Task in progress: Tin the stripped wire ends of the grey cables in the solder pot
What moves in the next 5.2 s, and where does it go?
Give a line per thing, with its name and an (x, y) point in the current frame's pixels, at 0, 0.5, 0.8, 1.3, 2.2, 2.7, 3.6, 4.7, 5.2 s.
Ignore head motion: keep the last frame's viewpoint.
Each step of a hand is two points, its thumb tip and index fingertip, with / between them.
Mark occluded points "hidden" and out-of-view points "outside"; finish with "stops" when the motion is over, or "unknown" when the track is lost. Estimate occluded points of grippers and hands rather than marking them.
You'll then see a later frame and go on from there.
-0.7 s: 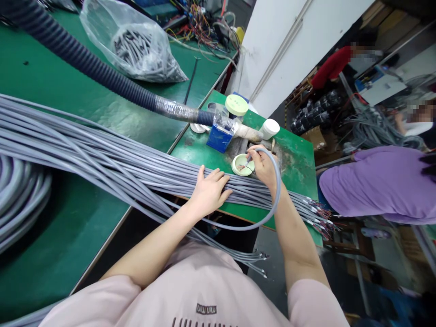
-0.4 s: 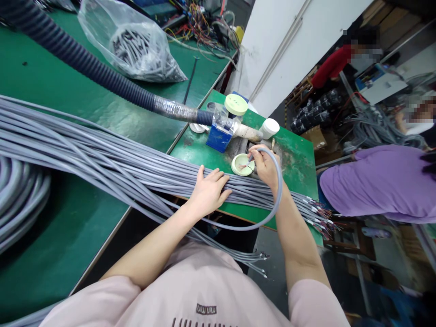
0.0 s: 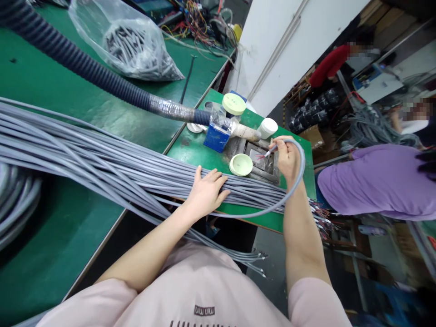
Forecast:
grey cable with stripped wire ends: (281, 202) (276, 188) (274, 188) (269, 253) (259, 242) (258, 247) (275, 277) hidden hidden
grey cable with stripped wire ends: hidden hidden hidden hidden hidden hidden hidden (288, 259) (264, 253)
left hand: (229, 190)/(229, 179) (229, 189)/(229, 178) (229, 189)/(229, 178) (249, 194)/(247, 211) (265, 226)/(250, 240) (266, 226)/(250, 241) (259, 215)/(260, 210) (267, 232)/(268, 223) (273, 234)/(261, 236)
right hand: (281, 139)/(274, 142) (273, 140)/(269, 143) (271, 141)/(267, 143) (253, 221)/(245, 219) (251, 238)/(246, 248) (253, 239)/(245, 250) (280, 267)/(281, 284) (314, 236)/(299, 228) (261, 252)/(251, 252)

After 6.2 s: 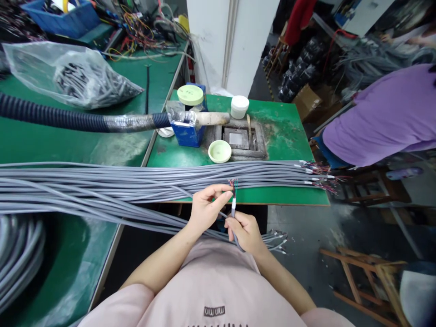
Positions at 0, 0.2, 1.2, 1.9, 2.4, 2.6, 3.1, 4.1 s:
grey cable with stripped wire ends: (235, 234) (232, 230) (251, 235) (247, 230) (248, 213) (251, 208) (254, 208) (262, 195)
left hand: (231, 193)/(231, 190) (232, 191)/(230, 188) (234, 198)/(231, 198) (228, 190)/(226, 194) (209, 176)/(211, 178) (211, 177)/(213, 179) stops
right hand: (227, 217)/(227, 230) (226, 217)/(227, 231) (236, 199)/(234, 203) (230, 185)/(234, 193) (225, 151)/(231, 157) (220, 148)/(225, 153) (220, 151)/(224, 156) (242, 134)/(245, 138)

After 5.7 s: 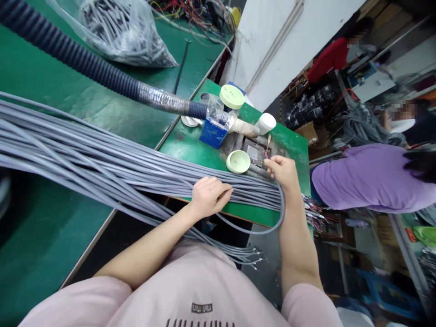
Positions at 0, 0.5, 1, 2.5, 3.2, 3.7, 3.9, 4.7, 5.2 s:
grey cable with stripped wire ends: (267, 232) (264, 251) (264, 257) (248, 256) (287, 241) (272, 213) (270, 211) (284, 205) (278, 184)
left hand: (230, 190)/(230, 190) (249, 202)/(245, 194) (260, 216)/(259, 213) (248, 215)/(247, 216) (205, 168)/(207, 167) stops
right hand: (264, 160)/(267, 167) (251, 194)/(252, 205) (259, 215)/(256, 199) (258, 227)/(256, 221) (278, 168)/(270, 165) (252, 152)/(247, 156) (249, 152)/(245, 157) (278, 144)/(271, 146) (274, 139)/(269, 144)

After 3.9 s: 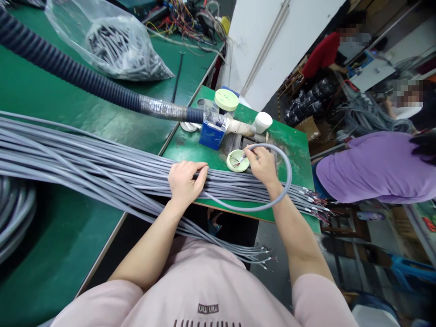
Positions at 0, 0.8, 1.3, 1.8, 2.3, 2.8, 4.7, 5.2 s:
grey cable with stripped wire ends: (270, 204) (283, 197) (277, 179) (276, 177) (297, 255) (262, 260) (269, 267) (248, 245)
left hand: (206, 167)/(207, 167) (206, 168)/(207, 168) (207, 168)/(208, 168) (207, 168)/(208, 168) (237, 194)/(240, 193) (253, 218)/(255, 222) (288, 249)/(283, 251) (261, 213)/(259, 208)
right hand: (246, 150)/(243, 155) (273, 140)/(267, 143) (270, 135)/(266, 141) (268, 136)/(264, 142) (270, 208)/(268, 200) (255, 242)/(250, 240) unknown

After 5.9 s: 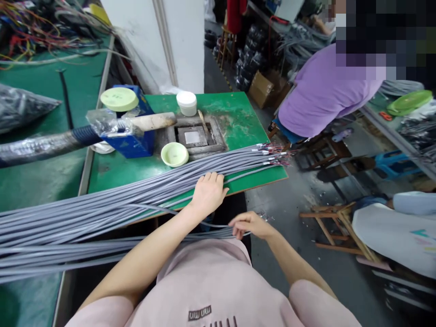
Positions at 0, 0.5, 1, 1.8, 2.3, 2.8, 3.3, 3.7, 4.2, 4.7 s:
grey cable with stripped wire ends: (221, 226) (251, 215) (214, 219) (205, 220) (205, 219) (216, 214) (200, 218) (202, 211) (215, 206) (214, 205)
left hand: (226, 188)/(223, 182) (231, 208)/(232, 205) (200, 200)/(206, 199) (184, 202)/(191, 205) (183, 205)/(187, 206) (194, 200)/(194, 199) (195, 194)/(195, 197) (173, 187)/(174, 187) (168, 186)/(171, 184) (167, 186)/(172, 184)
right hand: (234, 226)/(230, 228) (277, 188)/(267, 185) (212, 224)/(205, 223) (204, 221)/(201, 230) (206, 220)/(201, 228) (205, 213)/(201, 197) (204, 196)/(196, 196) (189, 165)/(193, 173) (173, 153)/(179, 158) (172, 155)/(178, 157)

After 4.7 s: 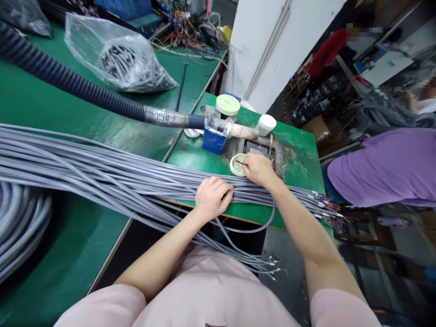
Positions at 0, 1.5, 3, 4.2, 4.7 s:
grey cable with stripped wire ends: (259, 230) (263, 224) (264, 225) (264, 230) (251, 236)
left hand: (232, 191)/(234, 190) (232, 189)/(233, 189) (232, 189)/(233, 190) (232, 189)/(233, 188) (253, 201)/(252, 194)
right hand: (242, 164)/(243, 168) (266, 155)/(265, 159) (267, 155)/(267, 159) (268, 160)/(270, 169) (255, 196)/(253, 203)

